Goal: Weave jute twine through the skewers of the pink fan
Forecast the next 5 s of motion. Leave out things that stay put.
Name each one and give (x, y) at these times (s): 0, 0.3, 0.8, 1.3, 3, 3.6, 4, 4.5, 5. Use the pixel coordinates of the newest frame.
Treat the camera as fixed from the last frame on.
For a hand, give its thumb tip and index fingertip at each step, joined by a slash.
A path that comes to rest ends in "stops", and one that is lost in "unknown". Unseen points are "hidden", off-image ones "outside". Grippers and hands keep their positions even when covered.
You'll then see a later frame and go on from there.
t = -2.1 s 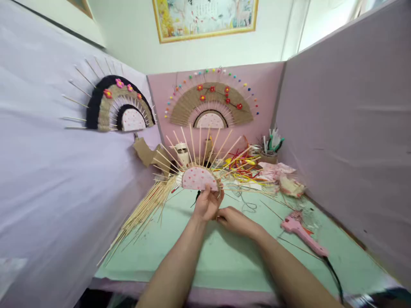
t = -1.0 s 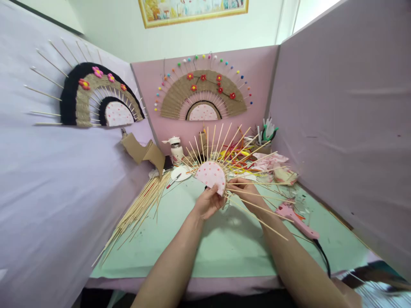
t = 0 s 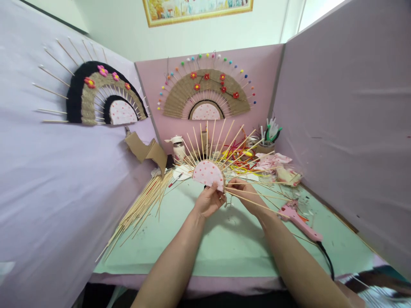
pink semicircle fan with skewers: (209, 174) (203, 173) (202, 174) (207, 173) (223, 181) (221, 178) (214, 174) (198, 170) (195, 169)
jute twine strand: (229, 193) (224, 193) (223, 195) (230, 187) (249, 184) (248, 183) (248, 180) (249, 175) (248, 173)
left hand: (217, 181)/(219, 182) (212, 178)/(216, 180) (212, 178)/(219, 184) (214, 180)/(219, 181) (225, 192)/(229, 192) (222, 188)/(228, 186) (216, 183)/(222, 183) (204, 175)/(208, 174) (202, 175)/(205, 173)
right hand: (226, 187)/(229, 189) (224, 189)/(220, 191) (221, 190)/(222, 198) (229, 183)/(230, 186) (260, 169)/(266, 169) (263, 168)/(269, 169) (264, 168)/(269, 169) (257, 172)/(259, 168) (260, 175)/(265, 171)

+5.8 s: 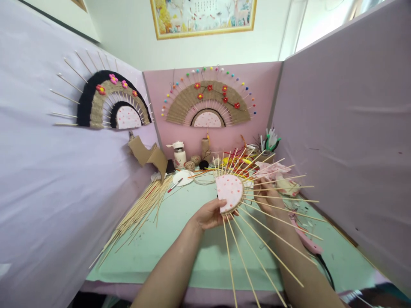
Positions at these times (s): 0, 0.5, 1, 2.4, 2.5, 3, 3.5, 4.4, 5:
pink semicircle fan with skewers: (230, 192) (227, 189) (220, 185) (220, 184) (225, 189) (228, 191) (223, 187) (205, 179) (219, 186)
left hand: (226, 202)/(233, 201) (225, 200)/(234, 200) (222, 197)/(228, 193) (219, 199)/(226, 196) (222, 203)/(230, 200) (224, 200)/(235, 201) (222, 200)/(231, 195) (212, 188)/(214, 182) (215, 200)/(227, 192)
right hand: (258, 178)/(265, 178) (259, 178)/(265, 178) (263, 176)/(268, 177) (260, 179)/(266, 179) (259, 179)/(266, 178) (260, 179)/(267, 179) (261, 178)/(267, 178) (272, 177)/(274, 175) (264, 176)/(269, 175)

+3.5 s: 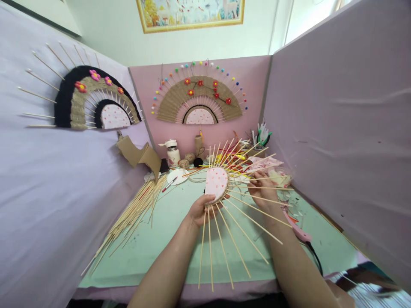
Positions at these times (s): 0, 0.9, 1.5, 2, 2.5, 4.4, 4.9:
pink semicircle fan with skewers: (216, 184) (198, 177) (212, 183) (218, 187) (215, 187) (222, 195) (217, 192)
left hand: (215, 197)/(224, 191) (205, 185)/(207, 179) (208, 197)/(220, 188) (210, 200)/(227, 193) (210, 201)/(222, 186) (209, 209)/(230, 196) unknown
right hand: (253, 173)/(259, 173) (262, 171)/(265, 169) (255, 171)/(260, 169) (255, 171)/(258, 168) (257, 171)/(261, 168) (251, 174)/(256, 173) (253, 172)/(258, 172)

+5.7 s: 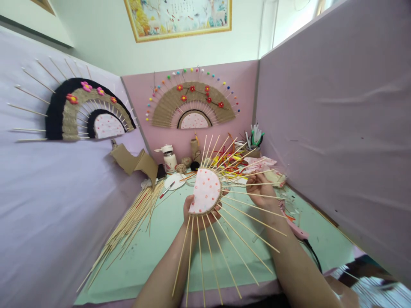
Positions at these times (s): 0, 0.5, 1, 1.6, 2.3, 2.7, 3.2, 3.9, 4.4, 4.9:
pink semicircle fan with skewers: (207, 191) (195, 185) (198, 187) (206, 192) (210, 196) (212, 193) (216, 198) (221, 189) (219, 180) (199, 175)
jute twine strand: (236, 177) (237, 173) (242, 173) (237, 174) (233, 179) (232, 187) hidden hidden hidden (221, 188)
left hand: (194, 195)/(217, 186) (187, 189)/(203, 178) (191, 190)/(208, 180) (196, 198)/(218, 188) (201, 196)/(220, 190) (205, 192)/(220, 186) (210, 200)/(226, 198) (210, 192)/(215, 196) (215, 191)/(214, 183) (189, 182)/(190, 178)
right hand: (255, 170)/(259, 172) (257, 171)/(261, 168) (263, 169)/(268, 168) (249, 172)/(252, 172) (238, 177)/(237, 177) (229, 187)/(226, 187) unknown

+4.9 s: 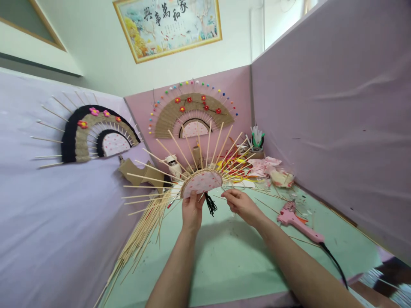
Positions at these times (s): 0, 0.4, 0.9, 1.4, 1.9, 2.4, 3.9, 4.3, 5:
pink semicircle fan with skewers: (202, 182) (165, 190) (168, 201) (172, 206) (170, 205) (168, 197) (196, 197) (197, 198) (185, 196)
jute twine strand: (225, 194) (210, 192) (214, 196) (218, 188) (216, 188) (211, 194) (218, 209) (220, 211) (211, 204)
left hand: (193, 190)/(193, 186) (155, 193)/(156, 190) (156, 196)/(160, 193) (163, 196)/(166, 194) (159, 196)/(163, 193) (157, 197)/(158, 193) (187, 200)/(189, 195) (195, 203)/(195, 195) (182, 200)/(181, 192)
right hand: (225, 192)/(223, 196) (230, 190)/(230, 193) (237, 190)/(237, 192) (241, 186)/(241, 188) (236, 187)/(237, 190) (229, 193)/(231, 196) (218, 211)/(215, 193) (218, 210)/(214, 193) (215, 206)/(216, 204)

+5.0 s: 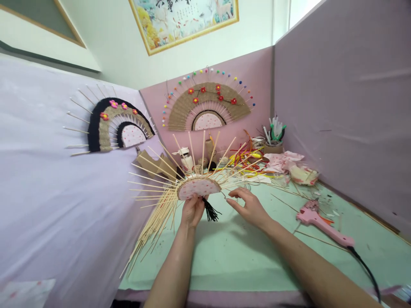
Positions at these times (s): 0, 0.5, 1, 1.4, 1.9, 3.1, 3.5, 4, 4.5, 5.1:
pink semicircle fan with skewers: (198, 187) (198, 188) (188, 184) (188, 183) (196, 189) (187, 184) (187, 184) (192, 184) (203, 190) (206, 191)
jute twine strand: (225, 197) (227, 194) (222, 189) (235, 183) (243, 177) (225, 190) (219, 200) (219, 197) (226, 200) (229, 203)
left hand: (196, 191)/(195, 183) (195, 191)/(194, 184) (183, 187)/(184, 182) (185, 188)/(182, 183) (191, 189)/(190, 185) (184, 188)/(182, 184) (185, 187)/(182, 182) (188, 187)/(187, 184) (203, 193)/(200, 186) (207, 195)/(205, 185)
right hand: (229, 199)/(230, 197) (227, 204)/(223, 197) (236, 196)/(233, 198) (258, 179)/(259, 183) (267, 176)/(266, 178) (237, 197)/(240, 202) (229, 214)/(231, 220) (226, 208)/(224, 199) (231, 204)/(228, 185) (230, 202)/(227, 185)

